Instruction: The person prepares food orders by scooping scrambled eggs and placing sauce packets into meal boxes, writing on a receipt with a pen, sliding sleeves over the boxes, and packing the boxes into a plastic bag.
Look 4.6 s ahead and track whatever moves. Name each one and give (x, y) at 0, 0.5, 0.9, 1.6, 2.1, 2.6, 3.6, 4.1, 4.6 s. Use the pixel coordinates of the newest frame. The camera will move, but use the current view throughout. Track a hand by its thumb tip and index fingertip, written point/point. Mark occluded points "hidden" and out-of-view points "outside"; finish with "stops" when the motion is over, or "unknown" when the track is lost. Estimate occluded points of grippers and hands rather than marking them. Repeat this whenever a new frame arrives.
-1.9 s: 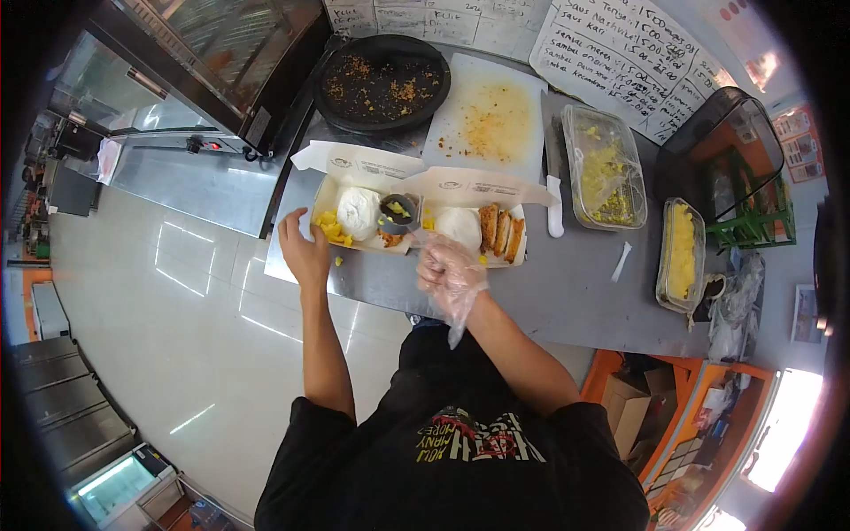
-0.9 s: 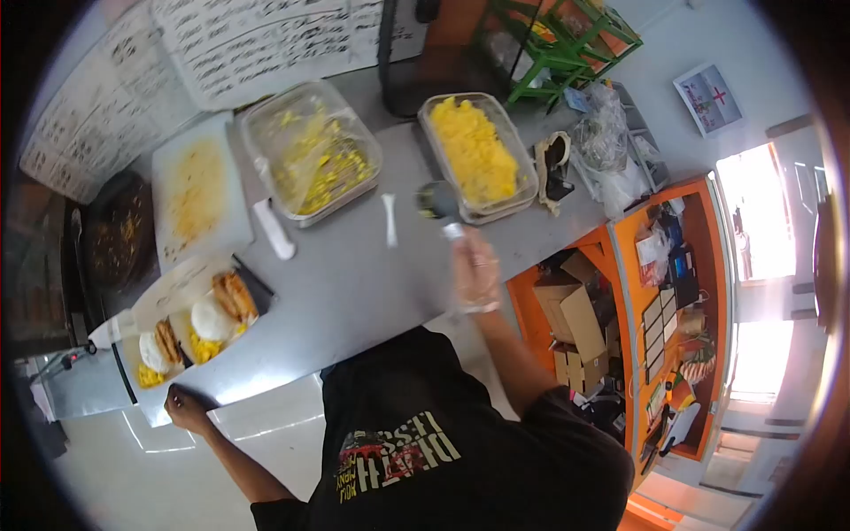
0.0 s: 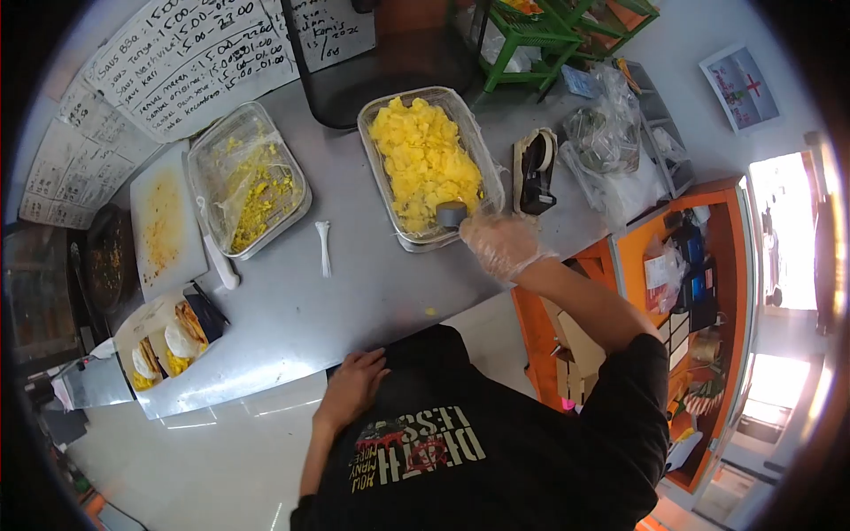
small dark measuring scoop: (452, 215) (458, 220) (455, 221) (415, 214) (423, 204) (465, 216) (119, 406) (123, 385) (107, 412)
left hand: (384, 376)/(382, 363) (425, 229)/(402, 196) (421, 231)/(399, 199) (422, 235)/(390, 198) (421, 242)/(404, 207) (425, 240)/(415, 206) (271, 486)/(240, 463) (234, 467)/(214, 441) (178, 394)/(162, 377)
right hand: (477, 238)/(476, 234) (483, 236)/(477, 230) (487, 230)/(482, 224) (448, 227)/(449, 231) (453, 220)/(450, 230) (491, 234)/(489, 234) (182, 373)/(175, 368) (184, 346)/(187, 347) (173, 385)/(172, 379)

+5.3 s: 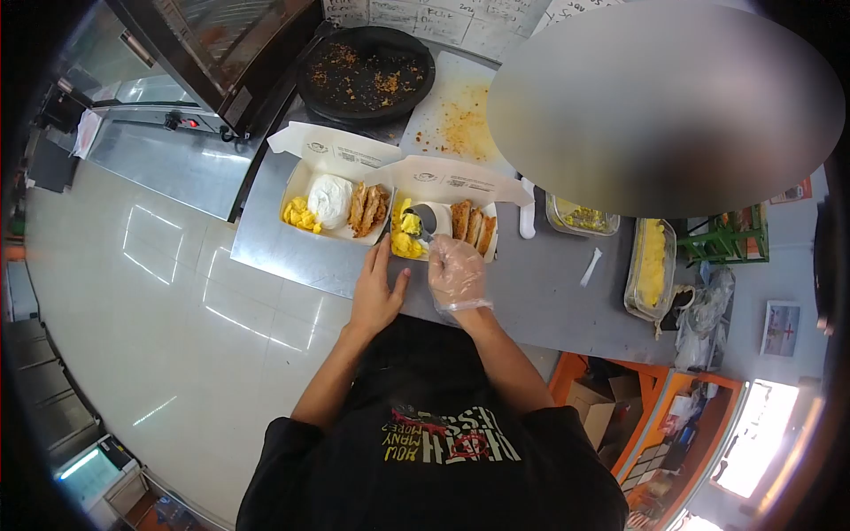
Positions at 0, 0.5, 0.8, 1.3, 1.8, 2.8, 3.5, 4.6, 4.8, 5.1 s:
small dark measuring scoop: (421, 220) (534, 257) (661, 320) (644, 299) (647, 300) (645, 286) stops
black mesh food cover: (692, 185) (692, 185) (692, 185) (692, 185) (692, 185) (686, 279) (640, 264) stops
left hand: (406, 272)/(387, 236) (402, 278)/(392, 260) (508, 340)/(514, 333) (654, 299)/(655, 293) (720, 163)/(728, 138) (714, 301)/(726, 304) (622, 350)/(641, 336) (361, 358)/(359, 342) (310, 331)/(297, 311) (271, 331)/(269, 321)
right hand: (435, 249)/(436, 249) (561, 292)/(557, 288) (658, 341)/(657, 339) (650, 325)/(648, 323) (655, 323)/(654, 321) (659, 343)/(653, 339) (672, 349)/(668, 345) (323, 291)/(325, 291) (273, 278)/(276, 274) (252, 258)/(262, 250)

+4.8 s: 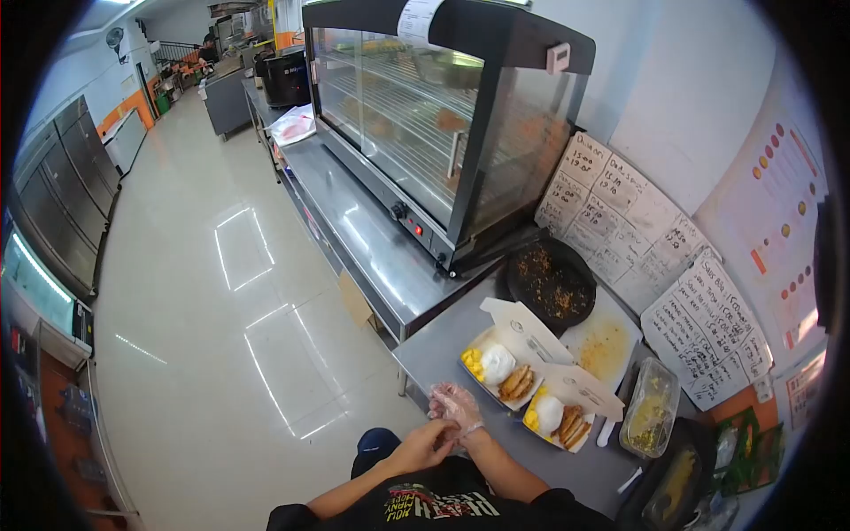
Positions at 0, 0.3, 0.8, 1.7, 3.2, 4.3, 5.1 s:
green sauce packet: hidden hidden hidden hidden hidden outside (513, 339)
green sauce packet: hidden hidden hidden hidden hidden outside (584, 408)
left hand: (454, 443)/(455, 426) (427, 428)/(428, 421) outside unknown
right hand: (434, 392)/(435, 390) (428, 369)/(430, 367) outside unknown

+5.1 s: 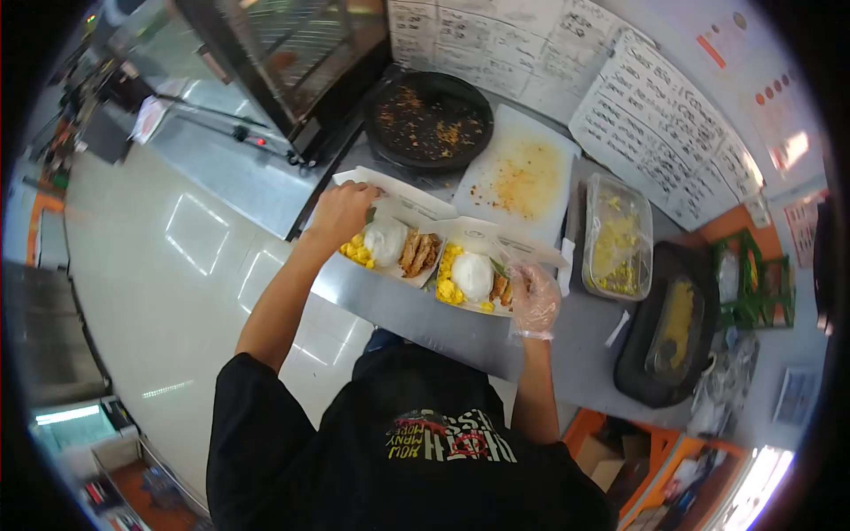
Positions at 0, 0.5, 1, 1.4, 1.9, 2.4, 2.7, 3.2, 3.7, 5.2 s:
green sauce packet: (502, 267) (484, 253) hidden hidden hidden hidden hidden hidden hidden hidden
strip of dark sauce packets: (793, 301) (793, 301) (793, 301) (793, 301) (793, 301) (793, 301) (793, 301) (792, 291) (800, 308) (703, 420)
left hand: (365, 206)/(372, 199) (363, 197)/(369, 193) (357, 213)/(367, 203) (379, 262)/(374, 261) (539, 497)/(548, 510) (654, 459)/(660, 459) (694, 429)/(694, 426) (729, 399)/(724, 397) (764, 377)/(762, 376) (703, 416)/(699, 418)
right hand: (516, 272)/(520, 266) (477, 252)/(481, 248) (464, 246)/(475, 239) (502, 311)/(507, 308) (604, 465)/(604, 462) (738, 442)/(735, 442) (791, 363)/(791, 363) (791, 295)/(794, 296) (803, 314)/(802, 311) (711, 415)/(711, 398)

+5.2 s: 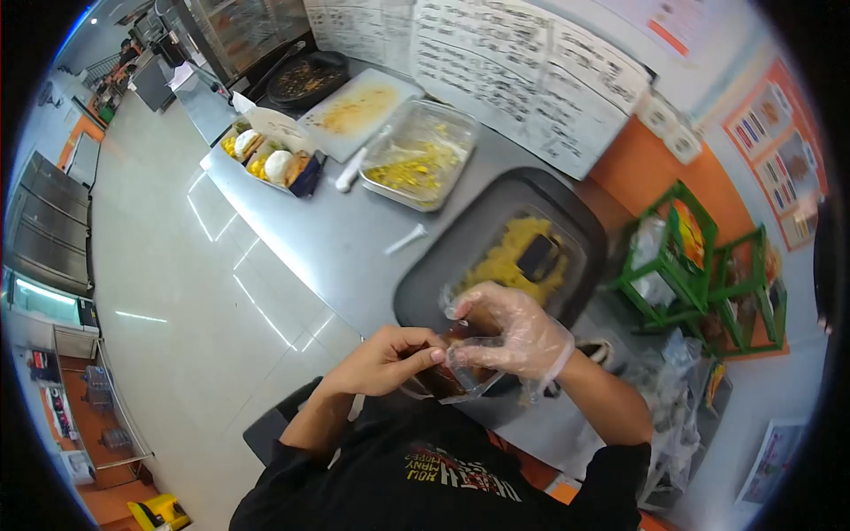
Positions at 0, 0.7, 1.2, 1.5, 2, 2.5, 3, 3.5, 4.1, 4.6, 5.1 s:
strip of dark sauce packets: (452, 372) (307, 82) (346, 126) (336, 119) (333, 122) (336, 123) (335, 124) (335, 125) (331, 124) (313, 99) (331, 75)
single dark sauce packet: hidden (318, 74) (367, 119) (364, 116) (365, 116) (366, 118) (367, 120) (366, 121) (367, 123) (369, 122) (366, 143)
white-handled knife: (365, 150) (373, 142) (373, 138) (379, 107) (362, 120) (363, 120) (364, 119) (359, 139) (360, 123) (348, 126) (348, 126)
left hand: (443, 356)/(447, 366) (327, 67)/(333, 71) (355, 115)/(365, 107) (346, 125)/(354, 108) (345, 128)/(353, 112) (346, 131)/(355, 112) (346, 134)/(356, 116) (346, 133)/(355, 115) (341, 134)/(352, 116) (318, 84)/(319, 84) (313, 50)/(322, 51)
right hand: (457, 358)/(457, 315) (343, 167)/(357, 151) (345, 149)/(362, 150) (348, 125)/(361, 129) (341, 140)/(351, 146) (342, 143)/(352, 151) (342, 142)/(352, 147) (338, 152)/(348, 162) (335, 144)/(348, 152) (348, 125)/(363, 127) (364, 130)/(369, 132)

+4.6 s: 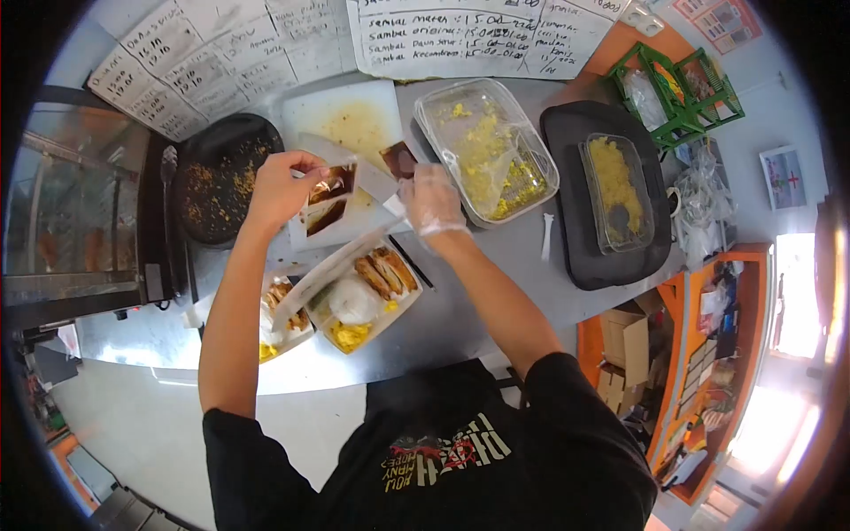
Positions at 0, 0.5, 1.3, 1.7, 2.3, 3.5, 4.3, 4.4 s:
strip of dark sauce packets: (328, 196) (534, 163) (735, 232) (738, 92) hidden hidden hidden hidden
single dark sauce packet: (400, 161) (486, 191) (711, 274) (709, 266) (716, 258) (378, 299) (325, 291) (327, 291)
left hand: (324, 171)/(317, 170) (518, 141)/(503, 128) (738, 238)/(736, 229) (739, 93)/(736, 84) (746, 228)/(748, 215) (324, 326)/(318, 313) (312, 315)/(309, 307) (316, 314)/(310, 306)
right hand: (402, 185)/(419, 173) (521, 187)/(504, 182) (721, 279)/(718, 276) (718, 265)/(713, 261) (723, 261)/(722, 253) (397, 315)/(382, 304) (338, 300)/(323, 290) (345, 293)/(332, 280)

